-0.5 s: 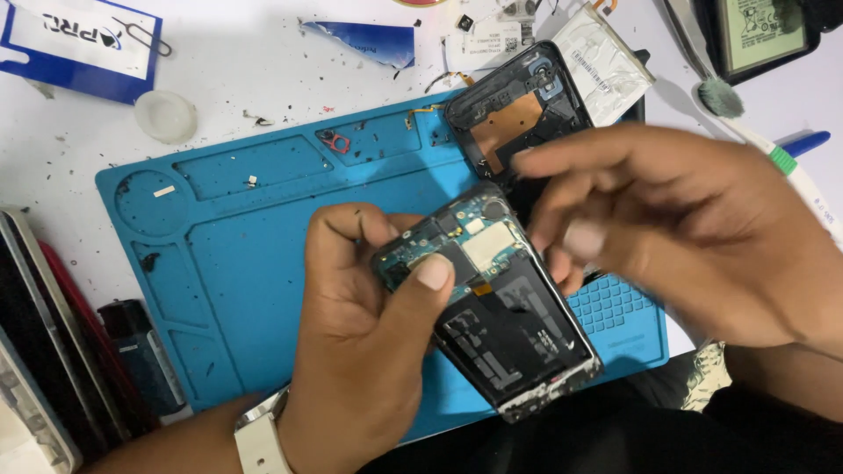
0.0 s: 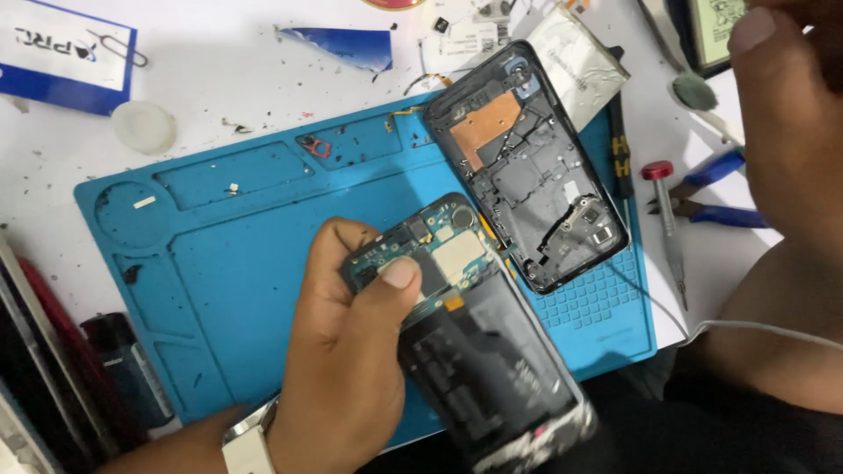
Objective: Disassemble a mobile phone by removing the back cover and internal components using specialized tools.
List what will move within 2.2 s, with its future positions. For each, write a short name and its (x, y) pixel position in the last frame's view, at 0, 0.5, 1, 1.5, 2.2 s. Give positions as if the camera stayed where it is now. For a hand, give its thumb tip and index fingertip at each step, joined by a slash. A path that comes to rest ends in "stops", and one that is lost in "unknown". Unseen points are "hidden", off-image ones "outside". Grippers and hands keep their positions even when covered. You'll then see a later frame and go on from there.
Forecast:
opened phone with exposed circuit board: (469, 332) (464, 333) (480, 296) (504, 306) (499, 306)
metal tweezers: (661, 30) (661, 30) (635, 4) (638, 175) (633, 245)
left hand: (403, 258)/(382, 285) (396, 254)/(392, 210) (417, 260)/(400, 237) (423, 279)/(422, 201) (442, 277)/(437, 221)
right hand: (764, 16)/(742, 6) (717, 34)/(733, 11) (662, 20)/(664, 21) (638, 177)/(639, 140) (596, 286)/(602, 226)

